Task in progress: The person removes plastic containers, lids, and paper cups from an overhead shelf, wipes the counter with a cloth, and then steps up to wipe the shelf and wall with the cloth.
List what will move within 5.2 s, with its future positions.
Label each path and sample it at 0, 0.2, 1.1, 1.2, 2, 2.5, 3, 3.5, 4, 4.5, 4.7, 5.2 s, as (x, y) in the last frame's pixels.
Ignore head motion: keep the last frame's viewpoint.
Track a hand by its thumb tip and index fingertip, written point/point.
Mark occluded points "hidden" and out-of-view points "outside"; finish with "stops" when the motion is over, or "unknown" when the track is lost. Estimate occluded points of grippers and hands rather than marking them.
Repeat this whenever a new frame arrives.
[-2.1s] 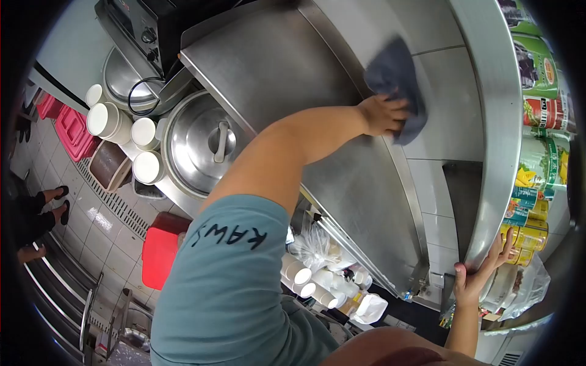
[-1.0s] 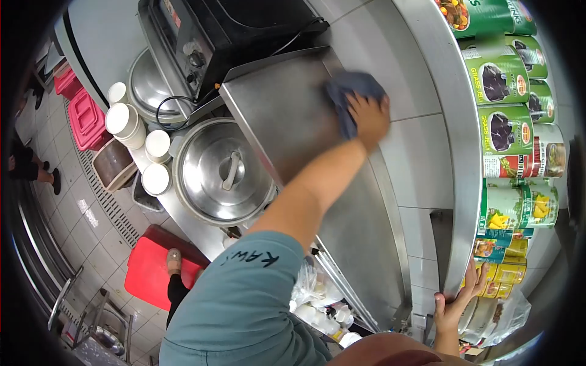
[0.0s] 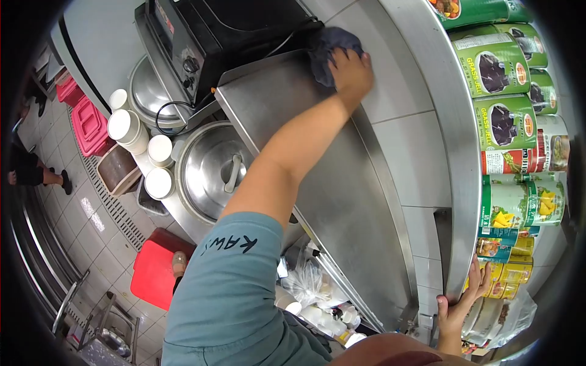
dark blue-gray cloth: (333, 51) (328, 41) (424, 115) (396, 142) (363, 52) (414, 107) (379, 102) (347, 99) (382, 152) (422, 185) (427, 207) (428, 169)
left hand: (365, 57)/(348, 51) (353, 41)/(341, 39) (411, 150)/(425, 146) (392, 150)/(406, 146) (395, 90)/(391, 71) (407, 156)/(412, 153) (400, 15)/outside (388, 99)/(374, 94) (409, 178)/(407, 163) (436, 197)/(450, 186) (433, 215)/(446, 201) (418, 185)/(424, 175)
right hand: (437, 296)/(475, 264) (437, 297)/(474, 265) (437, 298)/(479, 267) (437, 298)/(478, 268) (439, 298)/(481, 268) (438, 298)/(480, 268) (440, 299)/(482, 269) (438, 291)/(475, 261) (443, 292)/(472, 277) (390, 309)/(402, 305) (378, 306)/(395, 301) (379, 305)/(394, 301)

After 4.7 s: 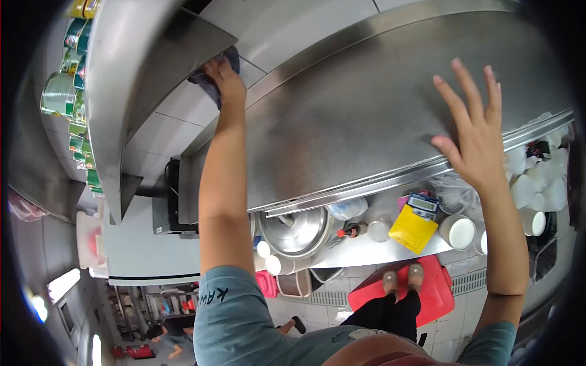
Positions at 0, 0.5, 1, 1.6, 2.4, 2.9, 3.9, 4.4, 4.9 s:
dark blue-gray cloth: (213, 75) (197, 81) (159, 102) (262, 58) (198, 135) (241, 73) (215, 97) (231, 92) (219, 118)
left hand: (224, 55)/(207, 42) (230, 68)/(221, 63) (183, 69)/(167, 60) (302, 70)/(298, 58) (206, 139)/(207, 125) (258, 75)/(262, 68) (214, 102)/(223, 85) (216, 108)/(217, 98) (228, 122)/(222, 116)
right hand: (428, 140)/(444, 79) (429, 135)/(447, 83) (433, 130)/(447, 77) (429, 127)/(445, 82) (430, 124)/(445, 82) (433, 124)/(447, 84) (433, 128)/(451, 85) (431, 129)/(450, 86) unknown

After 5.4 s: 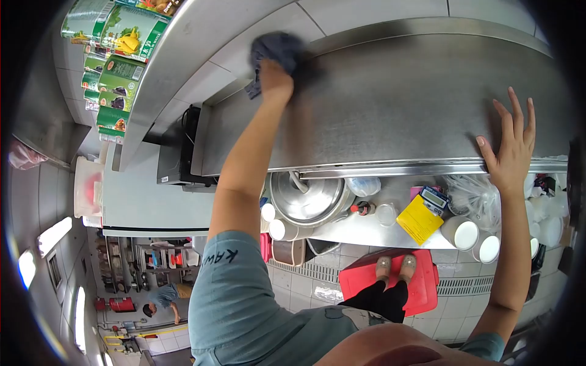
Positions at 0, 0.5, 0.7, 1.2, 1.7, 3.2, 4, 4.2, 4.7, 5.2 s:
dark blue-gray cloth: (275, 56) (254, 51) (242, 72) (273, 58) (319, 36) outside outside outside outside hidden
left hand: (279, 76)/(275, 64) (268, 54)/(254, 43) (252, 75)/(248, 70) (275, 45)/(277, 45) (354, 19)/(337, 33) (426, 24)/outside outside outside outside unknown

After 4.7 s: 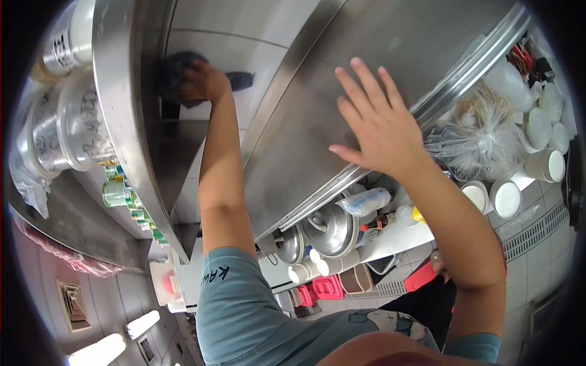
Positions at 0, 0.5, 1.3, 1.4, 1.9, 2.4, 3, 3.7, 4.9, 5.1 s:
dark blue-gray cloth: (187, 78) outside (256, 73) (220, 78) outside outside outside outside outside outside
left hand: (199, 56)/(186, 61) outside (249, 93)/(260, 70) (227, 99)/(222, 79) outside (334, 2)/outside outside outside outside unknown
right hand: (336, 144)/(349, 104) (340, 138)/(355, 105) (349, 145)/(356, 106) (427, 82)/(458, 39) unknown

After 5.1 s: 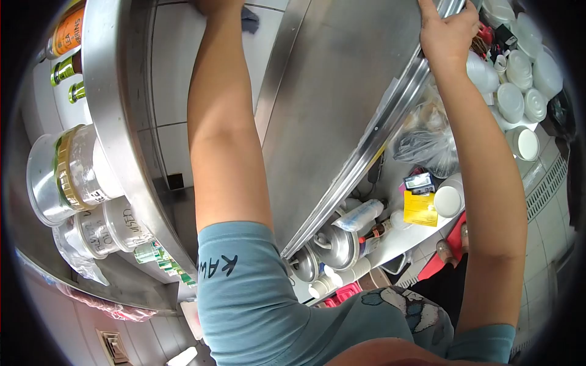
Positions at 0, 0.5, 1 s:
dark blue-gray cloth: (247, 18) (188, 96) (225, 146)
left hand: outside (196, 102)/(182, 93) (232, 157)/(226, 144)

